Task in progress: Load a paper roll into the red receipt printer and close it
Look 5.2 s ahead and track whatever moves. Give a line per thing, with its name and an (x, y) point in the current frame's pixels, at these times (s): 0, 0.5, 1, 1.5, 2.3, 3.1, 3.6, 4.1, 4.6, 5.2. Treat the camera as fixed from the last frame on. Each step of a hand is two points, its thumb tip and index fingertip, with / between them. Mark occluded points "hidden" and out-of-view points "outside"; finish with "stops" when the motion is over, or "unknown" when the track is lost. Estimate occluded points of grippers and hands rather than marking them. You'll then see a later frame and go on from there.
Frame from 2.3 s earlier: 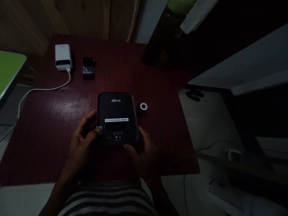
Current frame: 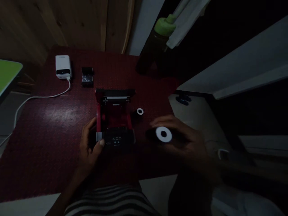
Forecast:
black paper roll with white end: (161, 134) (138, 132) stops
black paper roll with white end: (139, 113) (139, 113) (141, 112) (155, 121) (112, 119) hidden hidden hidden hidden (116, 121)
left hand: (102, 137)/(96, 118) (102, 136)/(96, 118) (103, 136)/(96, 117) (103, 136)/(96, 117) (104, 137)/(96, 118) (99, 95)/(104, 98) (104, 124)/(98, 110) (101, 130)/(97, 115) (101, 132)/(97, 117) (101, 133)/(97, 116)
right hand: (151, 135)/(150, 129) (137, 137)/(133, 129) (140, 117)/(142, 109) (147, 125)/(144, 109) (114, 118)/(109, 121) (122, 131)/(114, 133) (123, 135)/(116, 135) (130, 139)/(127, 126) (124, 147)/(138, 126) (127, 142)/(134, 125)

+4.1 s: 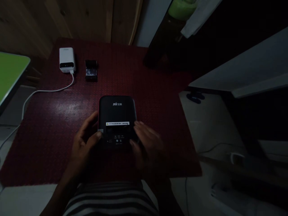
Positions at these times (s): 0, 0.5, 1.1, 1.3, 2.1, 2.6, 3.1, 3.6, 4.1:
black paper roll with white end: (142, 131) (142, 131) (142, 131) (142, 131) (142, 131) (142, 131) (142, 131) (142, 131) (128, 123)
black paper roll with white end: hidden hidden (118, 119) (118, 119) (111, 114) (135, 111) (149, 110) stops
left hand: (102, 128)/(99, 112) (102, 129)/(99, 113) (102, 130)/(98, 112) (105, 135)/(98, 113) stops
right hand: (133, 139)/(130, 125) (126, 145)/(142, 125) (129, 141)/(138, 123) (132, 123)/(123, 117) (116, 115)/(111, 112) (136, 116)/(133, 108) (142, 113)/(145, 108) (144, 135)/(142, 127) (134, 127)/(124, 119)

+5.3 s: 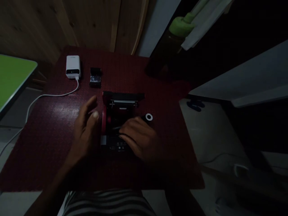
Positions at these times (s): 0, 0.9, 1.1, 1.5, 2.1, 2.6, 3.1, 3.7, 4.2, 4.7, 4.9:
black paper roll with white end: (118, 123) hidden hidden hidden (121, 128) (117, 123) (115, 119) (163, 144) (146, 140) stops
black paper roll with white end: (148, 118) (148, 118) (148, 118) (148, 118) (148, 118) (148, 118) (148, 118) (148, 118) (148, 118) (149, 117) (166, 122)
left hand: (98, 112)/(99, 100) (107, 127)/(103, 112) (105, 132)/(102, 117) (105, 138)/(104, 121) (105, 137)/(104, 120) (108, 143)/(102, 121) stops
right hand: (121, 133)/(119, 138) (124, 142)/(120, 143) (128, 146)/(126, 138) (128, 154)/(138, 137) (129, 153)/(137, 135) (121, 124)/(113, 121) (120, 122)/(113, 121) (158, 147)/(160, 138) (146, 150)/(148, 134) (143, 121)/(145, 114) (158, 128)/(157, 116)

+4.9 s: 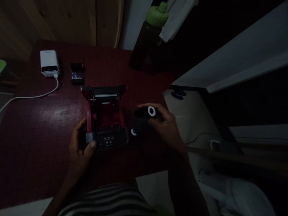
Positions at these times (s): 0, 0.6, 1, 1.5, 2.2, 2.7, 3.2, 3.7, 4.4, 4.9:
black paper roll with white end: (148, 112) (101, 118) (102, 118) (100, 120) hidden hidden hidden hidden hidden hidden
left hand: (95, 138)/(86, 118) (95, 139)/(86, 119) (95, 139)/(87, 119) (95, 140)/(87, 120) (89, 107)/(88, 103) (93, 125)/(87, 109) (90, 129)/(87, 110) (87, 129)/(87, 110) (90, 137)/(88, 111) (92, 135)/(87, 110)
right hand: (142, 119)/(140, 107) (107, 118)/(102, 120) (104, 117)/(101, 122) (109, 127)/(95, 129) (115, 136)/(104, 135) (115, 138)/(107, 135) (117, 138)/(109, 129) (132, 108)/(129, 104) (131, 107)/(123, 109) (129, 110)/(120, 115)

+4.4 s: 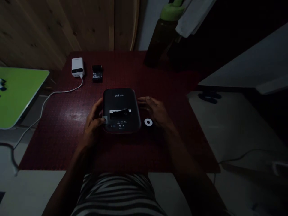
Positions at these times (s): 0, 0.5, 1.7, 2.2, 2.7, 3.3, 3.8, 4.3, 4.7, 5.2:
black paper roll with white end: hidden hidden hidden hidden hidden (119, 104) (117, 109) (132, 93) (149, 100) (144, 100)
right hand: (145, 95)/(137, 100) (143, 98)/(134, 106) (139, 106)/(134, 115) (139, 108)/(137, 119) (138, 107)/(135, 113) (135, 105)/(129, 101) (120, 109)/(115, 110) (137, 101)/(132, 94) (144, 105)/(147, 101) (154, 122)/(151, 116)

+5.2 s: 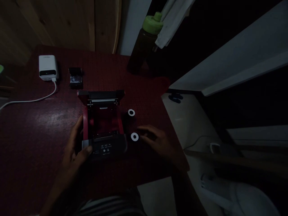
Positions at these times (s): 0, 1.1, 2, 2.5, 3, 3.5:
black paper roll with white end: (134, 137) (100, 123) (100, 126) (100, 125) hidden hidden
left hand: (92, 141)/(82, 116) (91, 143)/(81, 117) (90, 142)/(81, 117) (84, 132)/(78, 110) (76, 106)/(86, 103) (88, 129)/(80, 111)
right hand: (139, 134)/(136, 128) (107, 125)/(100, 125) (106, 129)/(93, 131) (102, 133)/(101, 138) (107, 141)/(102, 145) (108, 144)/(103, 150)

